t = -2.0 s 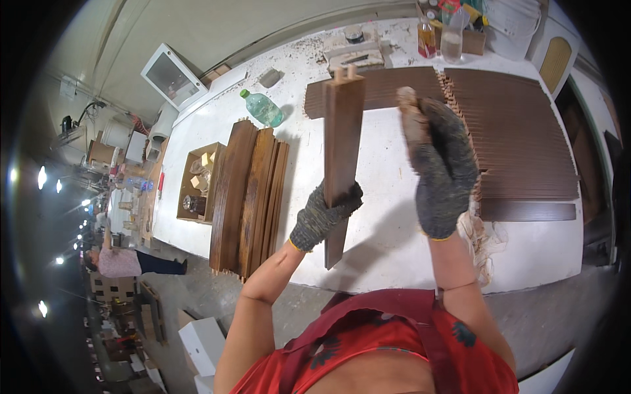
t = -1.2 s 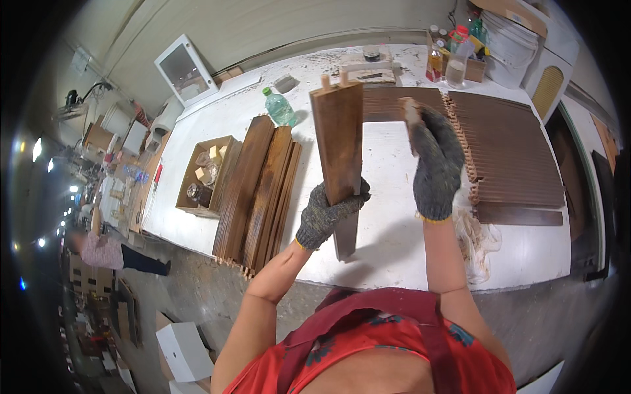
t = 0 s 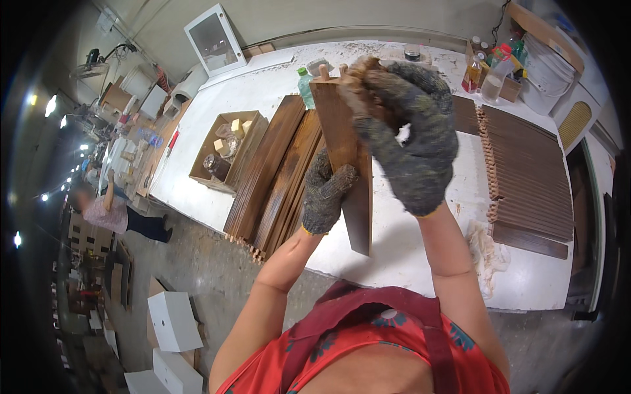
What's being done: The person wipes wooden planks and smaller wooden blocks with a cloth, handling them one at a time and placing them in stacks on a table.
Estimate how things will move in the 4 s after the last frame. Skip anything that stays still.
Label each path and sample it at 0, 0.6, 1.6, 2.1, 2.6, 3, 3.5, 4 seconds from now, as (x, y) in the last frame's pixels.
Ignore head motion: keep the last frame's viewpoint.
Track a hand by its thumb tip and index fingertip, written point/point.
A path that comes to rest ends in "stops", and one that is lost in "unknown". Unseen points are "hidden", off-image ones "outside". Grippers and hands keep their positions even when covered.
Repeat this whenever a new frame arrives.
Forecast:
dark wooden plank with dowels: (347, 163) (318, 159) (331, 179) (330, 163) (323, 141) (321, 158) (344, 170) (380, 190)
small brown sanding block: (363, 87) (374, 229) (291, 91) (316, 78) (324, 136) (378, 243) (390, 257) (388, 263)
left hand: (345, 169)/(343, 151) (285, 141)/(290, 133) (323, 149)/(352, 155) (325, 150)/(353, 158) (319, 136)/(340, 128) (293, 125)/(319, 126) (320, 124)/(340, 124) (372, 179)/(379, 180)
right hand: (361, 122)/(380, 79) (370, 241)/(368, 231) (307, 120)/(300, 82) (328, 103)/(325, 66) (326, 170)/(316, 146) (372, 249)/(371, 245) (385, 262)/(387, 254) (388, 272)/(390, 260)

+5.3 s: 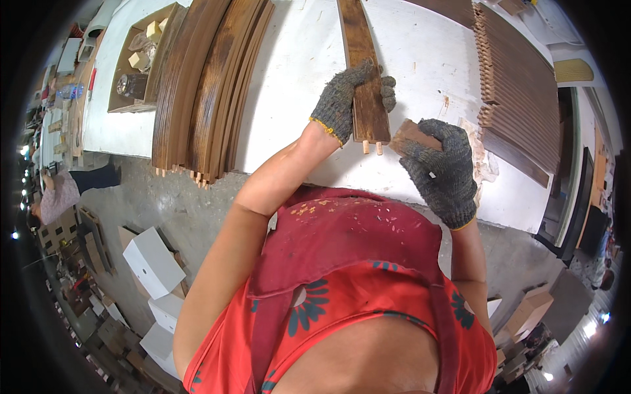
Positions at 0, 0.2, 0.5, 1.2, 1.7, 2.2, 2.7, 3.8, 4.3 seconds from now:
dark wooden plank with dowels: (363, 61) (364, 59) (362, 61) (342, 55) (328, 43) (336, 50) (353, 66) (337, 97) (325, 105)
small brown sanding block: (414, 139) (383, 131) (415, 139) (386, 105) (365, 91) (389, 135) (388, 129) (354, 134) (405, 81)
left hand: (365, 63)/(383, 71) (368, 66)/(383, 72) (362, 64)/(377, 70) (326, 51)/(350, 49) (320, 60)/(343, 47) (330, 47)/(353, 50) (344, 76)/(362, 75) (307, 124)/(318, 125) (298, 154)/(299, 140)
right hand: (408, 155)/(402, 141) (385, 154)/(375, 139) (414, 152)/(409, 140) (369, 128)/(375, 112) (355, 127)/(358, 104) (382, 152)/(385, 133) (383, 154)/(388, 132) (353, 146)/(353, 136) (404, 75)/(404, 72)

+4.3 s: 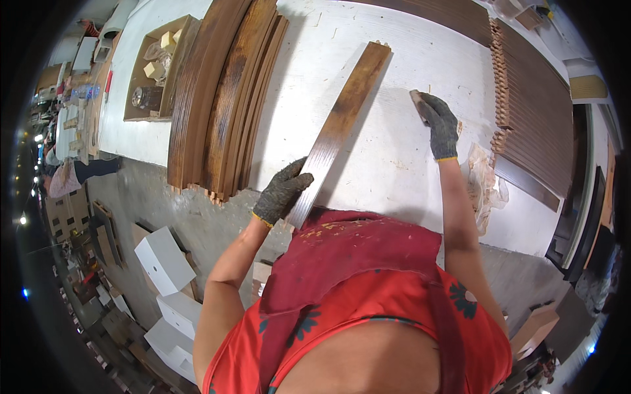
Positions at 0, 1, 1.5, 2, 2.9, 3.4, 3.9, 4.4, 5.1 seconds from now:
dark wooden plank with dowels: (338, 128) (245, 78) (230, 75) (226, 82) stops
dark wooden plank with dowels: hidden hidden hidden hidden (414, 13) (358, 100) (368, 139) (374, 159) (363, 132)
small brown sanding block: (419, 104) (410, 110) (408, 111) (413, 97) (416, 97) (434, 108) (431, 115) (431, 114) (461, 121)
left hand: (310, 176)/(312, 160) (246, 139)/(230, 113) (231, 125)/(232, 106) (390, 70)/(390, 41) (398, 14)/(401, 7) (354, 117)/(350, 97) (393, 122)/(384, 98) (406, 145)/(399, 116) (398, 125)/(388, 77)
right hand: (418, 99)/(419, 94) (407, 119)/(415, 106) (406, 120)/(412, 106) (409, 107)/(417, 94) (411, 110)/(422, 95) (440, 114)/(436, 105) (444, 119)/(437, 105) (446, 118)/(436, 107) (471, 133)/(471, 107)

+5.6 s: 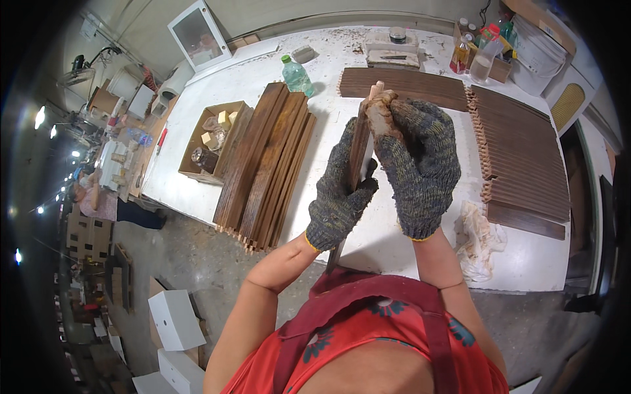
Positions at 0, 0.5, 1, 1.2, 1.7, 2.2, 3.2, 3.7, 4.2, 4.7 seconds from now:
dark wooden plank with dowels: (355, 172) (363, 172) (352, 161) (337, 139) (349, 154) (325, 157) (322, 151) (312, 147) (339, 162) (323, 147)
small brown sanding block: (382, 116) (399, 111) (403, 103) (415, 97) (332, 79) (398, 255) (330, 162) (408, 204) (282, 87) (363, 89)
left hand: (367, 184)/(351, 130) (374, 189)/(356, 133) (365, 162)/(360, 124) (329, 117)/(337, 95) (330, 131)/(329, 111) (279, 115)/(290, 109) (276, 109)/(306, 98) (278, 111)/(309, 106) (328, 157)/(341, 151) (312, 108)/(347, 102)
right hand: (379, 140)/(397, 108) (398, 130)/(412, 103) (403, 107)/(409, 103) (412, 109)/(419, 93) (335, 112)/(335, 81) (396, 267)/(392, 261) (334, 184)/(326, 163) (409, 222)/(411, 199) (302, 113)/(290, 76) (365, 108)/(373, 77)

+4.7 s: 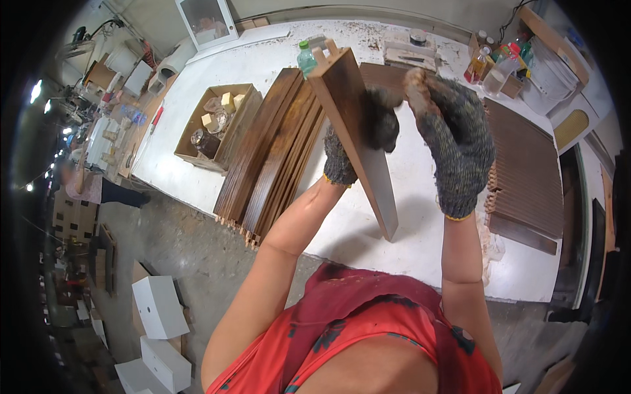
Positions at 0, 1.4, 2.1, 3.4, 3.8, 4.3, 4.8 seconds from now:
dark wooden plank with dowels: (360, 146) (384, 178) (382, 175) (392, 184) (388, 188) (386, 179) (362, 180)
small brown sanding block: (418, 94) (393, 221) (403, 230) (385, 231) (409, 242) (380, 233) (410, 234)
left hand: (356, 102)/(389, 102) (379, 162)/(397, 157) (377, 148)/(394, 149) (392, 172)/(400, 177) (386, 171)/(397, 174) (381, 170)/(391, 170) (369, 201)/(377, 184)
right hand: (417, 113)/(431, 84) (385, 244)/(381, 223) (395, 250)/(390, 230) (383, 247)/(376, 233) (410, 254)/(404, 241) (379, 254)/(372, 237) (414, 249)/(414, 236)

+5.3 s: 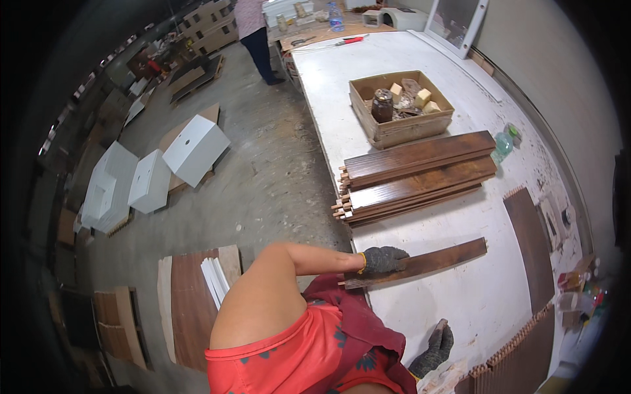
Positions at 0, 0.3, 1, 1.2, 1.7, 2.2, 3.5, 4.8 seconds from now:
dark wooden plank with dowels: (419, 266) (428, 257) (435, 185) (435, 183) (435, 183) (433, 180) (417, 184) (417, 184)
stained white cloth: (446, 380) (446, 380) (446, 380) (446, 380) (446, 380) (446, 380) (448, 158) (469, 148)
left hand: (405, 268)/(407, 259) (405, 283)/(414, 249) (411, 205)/(426, 176) (408, 196)/(428, 175) (407, 196)/(422, 178) (409, 195)/(426, 158) (370, 198)/(402, 150) (378, 202)/(406, 155)
right hand: (439, 329)/(443, 325) (437, 328)/(438, 325) (422, 328)/(430, 325) (420, 330)/(429, 326) (420, 330)/(429, 326) (420, 330)/(430, 326) (452, 176)/(454, 174) (471, 172)/(472, 170)

